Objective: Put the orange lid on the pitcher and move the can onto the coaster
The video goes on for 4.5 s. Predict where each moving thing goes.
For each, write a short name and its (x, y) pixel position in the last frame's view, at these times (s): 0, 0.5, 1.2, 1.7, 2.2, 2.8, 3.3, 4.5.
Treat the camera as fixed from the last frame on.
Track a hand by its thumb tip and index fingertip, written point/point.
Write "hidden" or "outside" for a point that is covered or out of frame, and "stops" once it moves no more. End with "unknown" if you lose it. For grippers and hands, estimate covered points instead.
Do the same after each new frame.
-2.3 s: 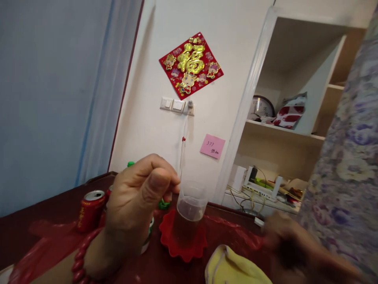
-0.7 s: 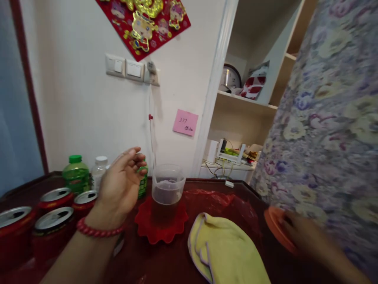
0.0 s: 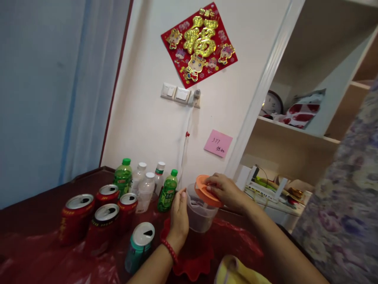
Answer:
orange pitcher lid: (208, 191) (203, 195) (203, 195) (203, 195) (202, 196) (201, 195) (202, 193) (204, 193)
clear plastic pitcher: (198, 219) (199, 222) (199, 222) (197, 223) (197, 223) (195, 222) (194, 218) (207, 224)
yellow cloth: (241, 273) (241, 273) (241, 273) (241, 273) (241, 273) (241, 273) (241, 273) outside
left hand: (184, 190)/(187, 189) (183, 194)/(187, 190) (183, 193)/(188, 190) (182, 193)/(186, 189) (182, 192)/(188, 190) (184, 191)/(190, 189) (183, 190)/(189, 189) outside/(291, 283)
right hand: (207, 187)/(203, 185) (202, 193)/(195, 193) (204, 195)/(197, 195) (205, 198)/(197, 198) (200, 198)/(195, 198) (196, 197)/(195, 193) (210, 190)/(208, 183) outside

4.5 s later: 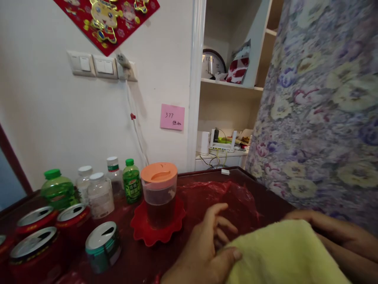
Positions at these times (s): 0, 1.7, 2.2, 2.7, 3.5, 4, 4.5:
orange pitcher lid: (159, 174) (159, 174) (161, 174) (162, 163) (212, 173) (217, 175) (217, 175)
clear plastic pitcher: (161, 200) (159, 197) (161, 197) (164, 190) (212, 196) (216, 195) (216, 195)
yellow cloth: (283, 256) hidden hidden hidden (240, 243) hidden hidden
left hand: (241, 257)/(228, 208) (157, 202)/(141, 184) (165, 203)/(141, 183) unknown
right hand: (289, 224)/(273, 227) (166, 165)/(165, 164) unknown

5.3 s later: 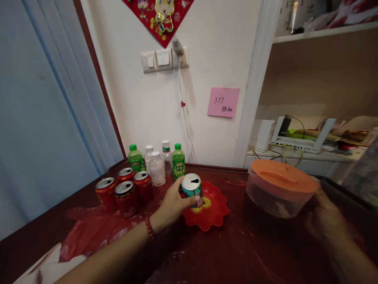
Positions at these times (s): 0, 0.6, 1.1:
orange pitcher lid: (283, 177) (267, 168) (249, 169)
clear plastic pitcher: (276, 204) (265, 197) (255, 193)
teal drink can: (192, 191) (200, 196) (201, 198)
left hand: (201, 198)/(194, 180) (203, 206)/(202, 190) (201, 212)/(200, 193)
right hand: (302, 178)/(296, 179) (301, 168)/(303, 183) (278, 162)/(283, 179)

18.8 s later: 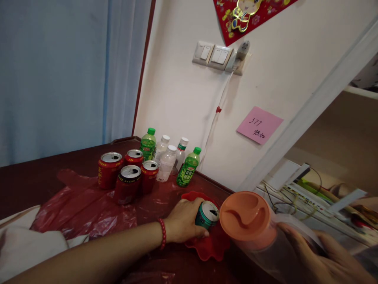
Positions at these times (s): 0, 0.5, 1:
right hand: (282, 222)/(297, 244) (282, 223)/(299, 247) (281, 223)/(286, 234)

